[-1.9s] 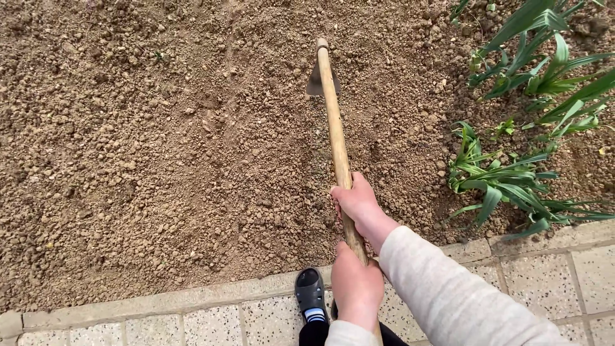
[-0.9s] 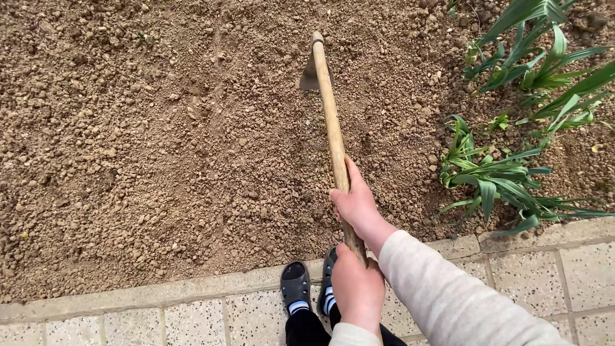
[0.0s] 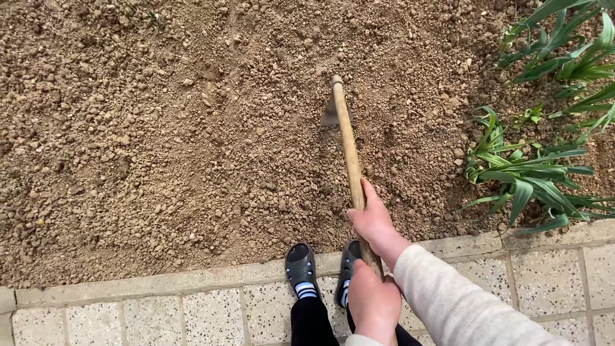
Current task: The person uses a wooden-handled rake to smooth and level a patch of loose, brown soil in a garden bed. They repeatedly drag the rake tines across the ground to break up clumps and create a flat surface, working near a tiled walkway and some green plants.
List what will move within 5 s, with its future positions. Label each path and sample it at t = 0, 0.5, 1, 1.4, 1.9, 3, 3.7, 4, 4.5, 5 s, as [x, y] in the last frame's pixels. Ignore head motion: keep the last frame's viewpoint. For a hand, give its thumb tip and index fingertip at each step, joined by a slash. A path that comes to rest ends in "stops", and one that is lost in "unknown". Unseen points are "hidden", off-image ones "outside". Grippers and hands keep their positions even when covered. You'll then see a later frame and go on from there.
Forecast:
wooden-handled hoe: [354, 173] [353, 159] [347, 156] [337, 140] [335, 180] [332, 191] [323, 191] [320, 214] [319, 164] [333, 217]
left hand: [384, 279]/[371, 272] [385, 257]/[371, 249] [380, 262]/[368, 256] [364, 252]/[349, 241] [362, 282]/[346, 269] [356, 297]/[345, 290] [339, 312]/[329, 305] [342, 330]/[329, 321] [346, 286]/[333, 281] [370, 327]/[356, 322]
right hand: [351, 212]/[361, 177] [348, 189]/[361, 155] [343, 194]/[357, 158] [328, 173]/[346, 137] [327, 204]/[340, 179] [325, 213]/[330, 200] [313, 217]/[318, 213] [310, 239]/[315, 234] [311, 193]/[316, 186] [326, 239]/[332, 236]

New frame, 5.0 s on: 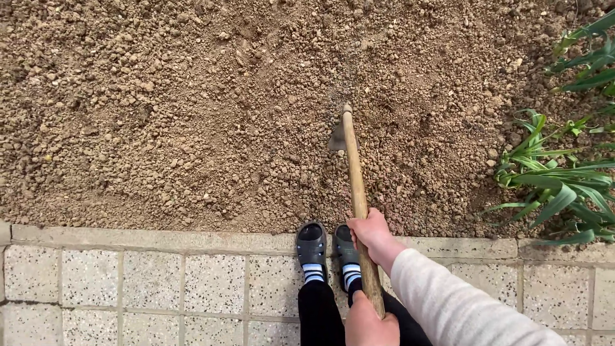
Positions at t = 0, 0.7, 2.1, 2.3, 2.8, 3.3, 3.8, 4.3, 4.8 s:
wooden-handled hoe: [359, 199] [361, 134] [338, 190] [336, 189] [323, 132] [316, 193] [308, 147] [294, 184] [294, 184]
left hand: [384, 313]/[369, 306] [388, 266]/[377, 257] [373, 304]/[361, 290] [368, 308]/[357, 296] [347, 260]/[339, 253] [352, 308]/[338, 301] [333, 279]/[323, 270] [330, 299]/[313, 292] [319, 305]/[308, 295]
right hand: [349, 220]/[355, 217] [352, 168]/[356, 161] [333, 212]/[337, 206] [329, 214]/[333, 208] [313, 163]/[324, 151] [306, 215]/[323, 182] [297, 180]/[317, 143] [283, 209]/[301, 175] [282, 209]/[300, 177]

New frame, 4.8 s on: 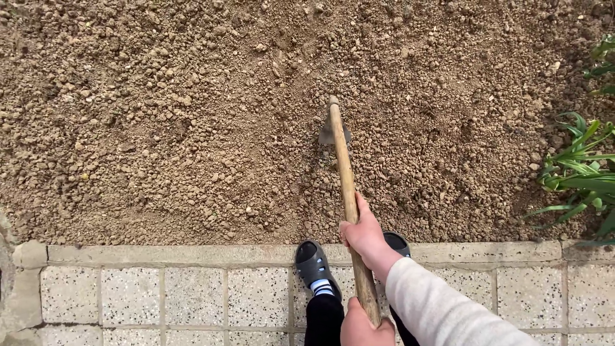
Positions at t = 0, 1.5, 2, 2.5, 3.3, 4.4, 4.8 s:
wooden-handled hoe: [349, 197] [356, 191] [388, 154] [393, 186] [390, 197] [402, 209] [398, 201]
left hand: [384, 319]/[370, 309] [372, 312]/[355, 298] [404, 280]/[390, 267] [413, 301]/[396, 290] [412, 310]/[399, 302] [416, 327]/[397, 315] [403, 338]/[386, 323]
right hand: [344, 224]/[357, 190] [349, 220]/[366, 191] [378, 182]/[396, 151] [385, 208]/[400, 182] [383, 222]/[397, 192] [395, 235]/[410, 206] [393, 232]/[411, 201]

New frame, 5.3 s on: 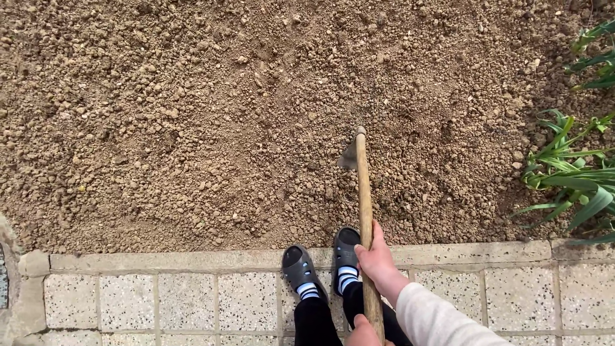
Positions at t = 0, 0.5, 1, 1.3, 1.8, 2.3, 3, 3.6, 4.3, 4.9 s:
wooden-handled hoe: [366, 221] [368, 208] [353, 211] [357, 181] [353, 161] [352, 193] [350, 160] [352, 168] [339, 192] [335, 141]
right hand: [359, 247]/[374, 219] [360, 237]/[376, 207] [347, 238]/[359, 208] [350, 208]/[364, 174] [349, 191]/[361, 157] [348, 222]/[359, 190] [344, 188]/[357, 156] [348, 200]/[361, 168] [338, 217]/[346, 188] [333, 186]/[344, 146]

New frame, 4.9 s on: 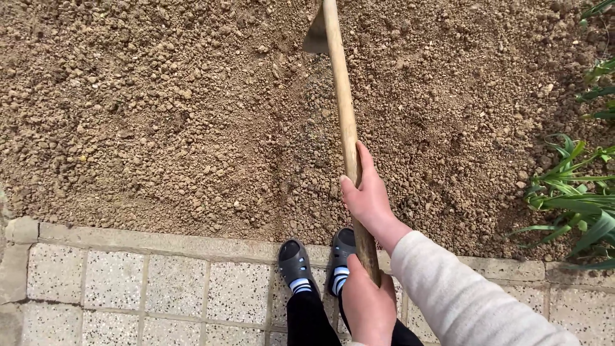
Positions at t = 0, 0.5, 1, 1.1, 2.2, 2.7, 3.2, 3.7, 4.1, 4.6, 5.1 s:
wooden-handled hoe: [349, 135] [345, 177] [344, 168] [344, 156] [340, 151] [336, 148] [332, 186] [357, 133] [356, 184] [381, 130] [377, 166]
left hand: [382, 277]/[370, 270] [394, 282]/[383, 275] [375, 260]/[362, 247] [373, 252]/[360, 238] [362, 263]/[352, 253] [361, 261]/[350, 251] [366, 282]/[354, 269] [372, 248]/[361, 241] [377, 281]/[367, 261] [390, 252]/[379, 241] [388, 271]/[380, 250]
right hand: [343, 178]/[358, 141] [343, 207]/[350, 175] [340, 189]/[350, 162] [339, 178]/[352, 150] [332, 183]/[349, 152] [328, 183]/[345, 151] [328, 215]/[340, 187] [346, 167]/[367, 133] [348, 210]/[363, 184] [368, 166]/[389, 136] [363, 194]/[364, 191]

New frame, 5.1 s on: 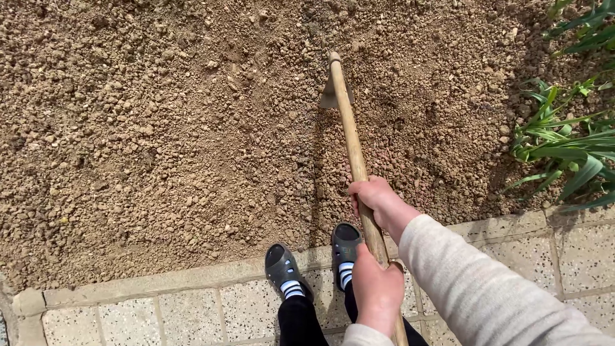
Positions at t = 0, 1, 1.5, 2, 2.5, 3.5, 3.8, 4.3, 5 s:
wooden-handled hoe: [357, 161] [381, 134] [368, 187] [350, 159] [330, 208] [304, 206] [308, 215] [292, 157] [307, 209]
left hand: [389, 266]/[378, 245] [407, 258]/[384, 232] [406, 290]/[398, 279] [382, 287]/[371, 269] [370, 313]/[359, 303] [339, 314]/[332, 303] [342, 319]/[333, 314] [319, 284]/[312, 268] [334, 314]/[327, 305]
right hand: [349, 192]/[351, 187] [376, 154]/[373, 168] [369, 201]/[367, 217] [352, 182]/[348, 201] [332, 227]/[330, 245] [306, 223]/[305, 238] [309, 232]/[308, 249] [293, 180]/[290, 194] [309, 223]/[305, 238]

